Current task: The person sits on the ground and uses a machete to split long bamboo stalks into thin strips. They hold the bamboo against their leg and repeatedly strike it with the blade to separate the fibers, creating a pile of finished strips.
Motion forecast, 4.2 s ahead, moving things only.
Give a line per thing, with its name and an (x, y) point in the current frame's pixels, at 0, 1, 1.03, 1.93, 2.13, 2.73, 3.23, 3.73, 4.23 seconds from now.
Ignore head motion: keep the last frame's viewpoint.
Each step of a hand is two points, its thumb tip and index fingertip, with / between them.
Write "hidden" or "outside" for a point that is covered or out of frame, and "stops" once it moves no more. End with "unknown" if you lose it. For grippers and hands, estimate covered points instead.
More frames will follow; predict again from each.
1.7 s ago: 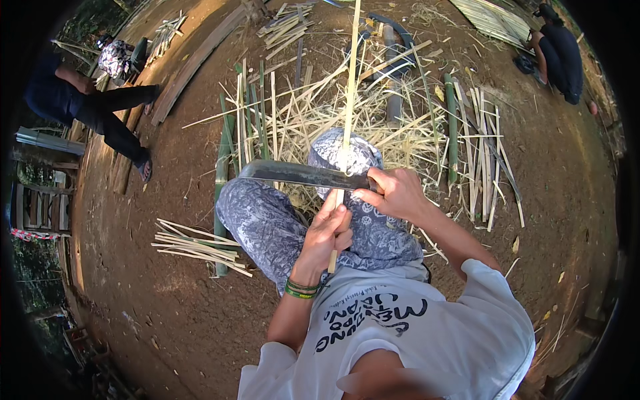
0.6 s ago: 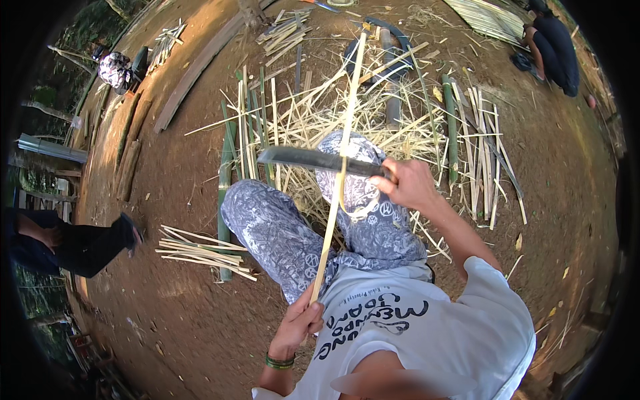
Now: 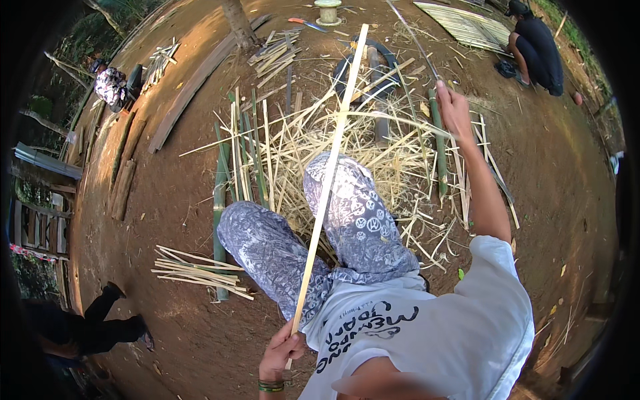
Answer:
machete with wooden handle: (424, 55) (396, 31) (396, 30) (392, 68) (422, 60) (313, 196) (313, 200) (312, 204) (313, 208)
long thin bamboo strip: (326, 190) (342, 139) (340, 142) (319, 138) (317, 159) (325, 173) (327, 175) (329, 177) (326, 184)
left hand: (296, 333)/(298, 312) (308, 280)/(304, 265) (309, 278)/(305, 261) (312, 217)/(302, 195) (312, 210)/(313, 192) (319, 203)/(328, 194) (320, 207)/(328, 194) (325, 209)/(328, 215) (318, 232)/(325, 215)
right hand: (437, 82)/(436, 103) (356, 75)/(364, 60) (355, 73)/(363, 59) (368, 133)/(371, 112) (413, 101)/(427, 76) (352, 212)/(346, 177) (345, 213)/(338, 175) (339, 215)/(341, 173) (335, 221)/(341, 177)

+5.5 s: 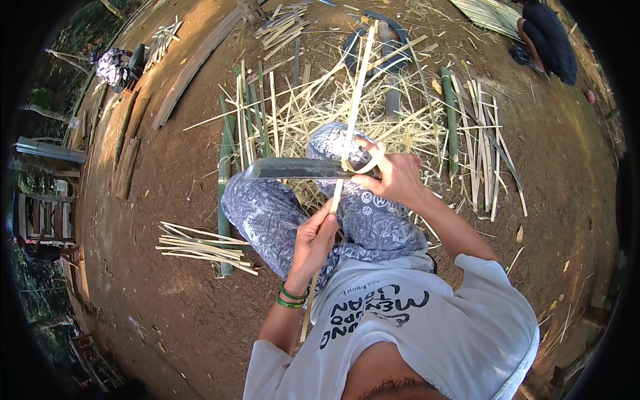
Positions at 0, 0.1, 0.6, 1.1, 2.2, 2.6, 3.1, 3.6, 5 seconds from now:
machete with wooden handle: (323, 169) (323, 177) (377, 74) (322, 168) (382, 70) (355, 107) (323, 167) (322, 168) (419, 57)
long thin bamboo strip: (338, 188) (337, 191) (336, 169) (338, 153) (349, 177) (333, 177) (336, 159) (334, 161) (323, 216)
left hand: (334, 217)/(335, 196) (332, 223)/(333, 202) (331, 216)/(335, 201) (337, 177)/(345, 180) (328, 260)/(328, 241) (330, 210)/(334, 201) (337, 184)/(346, 176) (332, 186)/(338, 184) (314, 286)/(315, 290)
right hand: (352, 181)/(359, 139) (351, 187)/(356, 143) (407, 114)/(404, 125) (351, 178)/(376, 171) (408, 99)/(413, 116) (385, 133)/(398, 143) (350, 179)/(373, 169) (350, 179)/(378, 172) (431, 80)/(434, 107)

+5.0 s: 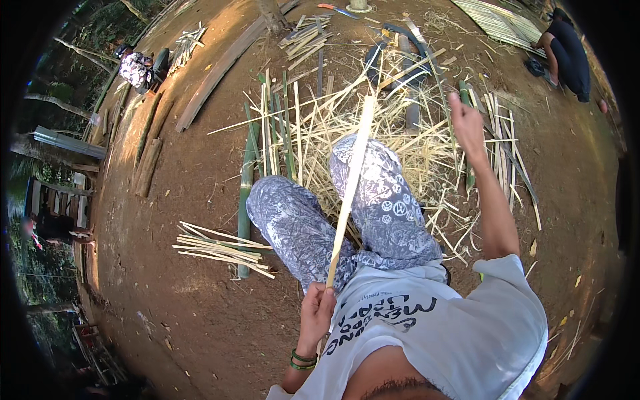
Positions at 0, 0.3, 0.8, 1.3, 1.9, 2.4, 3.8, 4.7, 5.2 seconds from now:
machete with wooden handle: (436, 72) (377, 114) (345, 171) (346, 162) (352, 172) (436, 84) (344, 171) (443, 76) (342, 182)
long thin bamboo strip: (342, 222) (346, 195) (354, 186) (354, 192) (354, 206) (347, 224) (354, 191) (339, 234) (349, 187)
left hand: (329, 289)/(330, 294) (343, 232)/(348, 228) (356, 194)/(362, 192) (356, 191)/(359, 201) (354, 220)/(354, 231) (341, 258)/(342, 267) (357, 195)/(362, 207) (339, 263)/(348, 266) (350, 190)/(360, 196)
right hand: (447, 94)/(450, 120) (405, 142)/(417, 164) (369, 183)/(393, 179) (368, 177)/(390, 171) (379, 183)/(402, 169) (448, 100)/(459, 119) (368, 183)/(391, 177) (454, 102)/(458, 119) (364, 192)/(392, 186)

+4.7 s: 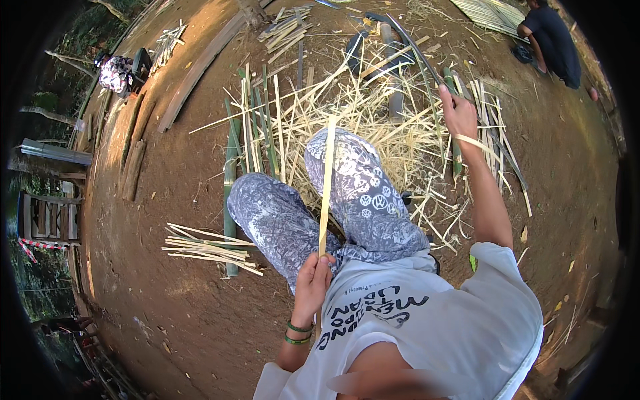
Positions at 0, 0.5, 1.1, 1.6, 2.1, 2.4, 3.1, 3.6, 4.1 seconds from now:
machete with wooden handle: (425, 62) (322, 176) (325, 175) (325, 179) (403, 79) (388, 102) (344, 101) (390, 51) (410, 94)
long thin bamboo strip: (323, 230) (330, 181) (333, 190) (330, 227) (314, 271) (319, 231) (340, 196) (331, 210) (320, 229)
left hand: (325, 259)/(334, 261) (331, 184)/(342, 190) (334, 196)/(342, 204) (330, 245)/(336, 250) (312, 289)/(318, 293) (321, 247)/(328, 241) (333, 223)/(341, 226) (316, 245)/(320, 244) (311, 236)/(322, 236)
right hand: (437, 89)/(442, 106) (345, 186)/(375, 178) (348, 186)/(374, 175) (352, 190)/(375, 178) (418, 101)/(428, 120) (414, 126)/(423, 139) (356, 141)/(365, 115) (394, 97)/(401, 107) (410, 119)/(420, 106)

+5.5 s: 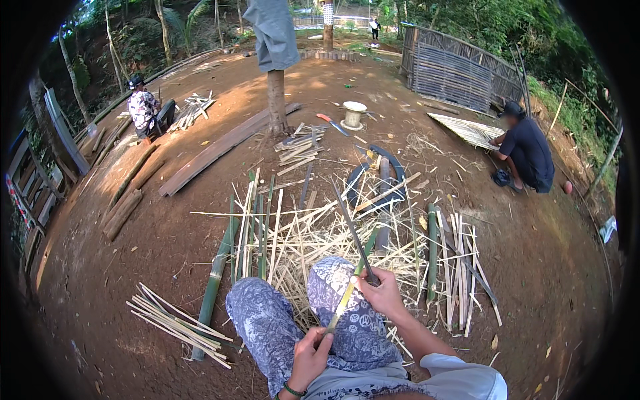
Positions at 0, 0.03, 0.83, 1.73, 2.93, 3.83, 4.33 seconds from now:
machete with wooden handle: (356, 238) (355, 238) (364, 241) (360, 250) (352, 245) (354, 245) (388, 223)
long thin bamboo strip: (342, 305) (342, 305) (328, 300) (319, 291) (336, 303) (336, 320) (315, 310)
left hand: (330, 336)/(329, 334) (330, 336)/(329, 334) (319, 333)/(319, 333) (313, 313)/(322, 309) (327, 334)/(334, 333) (330, 336)/(339, 333) (312, 323)/(323, 320)
right hand: (356, 280)/(358, 282) (356, 281)/(358, 283) (362, 281)/(366, 284) (360, 291)/(360, 285) (353, 284)/(355, 283) (357, 284)/(357, 281) (386, 263)/(385, 263)

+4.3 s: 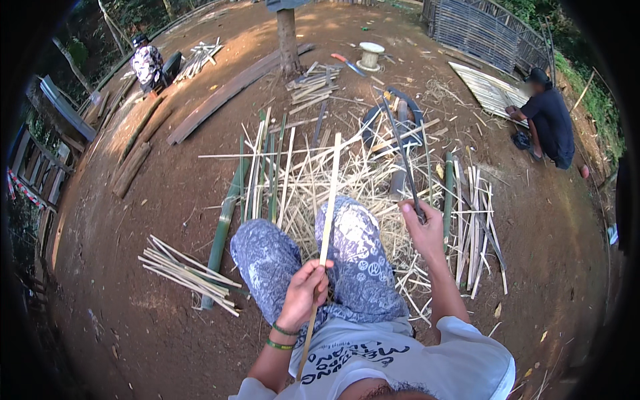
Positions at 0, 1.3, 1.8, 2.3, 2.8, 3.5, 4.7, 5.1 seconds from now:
machete with wooden handle: (406, 165) (326, 257) (327, 247) (320, 243) (330, 221) (374, 154) (380, 152) (348, 200)
long thin bamboo strip: (323, 255) (340, 245) (342, 256) (339, 258) (337, 275) (332, 269) (334, 262) (335, 262)
left hand: (320, 270)/(331, 267) (331, 260)/(335, 238) (336, 271)/(342, 250) (332, 276)/(339, 254) (332, 284)/(338, 261) (326, 301)/(326, 278) (330, 291)/(331, 281) (333, 286)/(333, 280)
right hand: (401, 208)/(399, 209) (352, 275)/(362, 249) (357, 262)/(368, 238) (350, 263)/(362, 234) (355, 247)/(367, 222) (384, 184)/(386, 182) (377, 193)/(381, 196) (361, 229)/(371, 228)

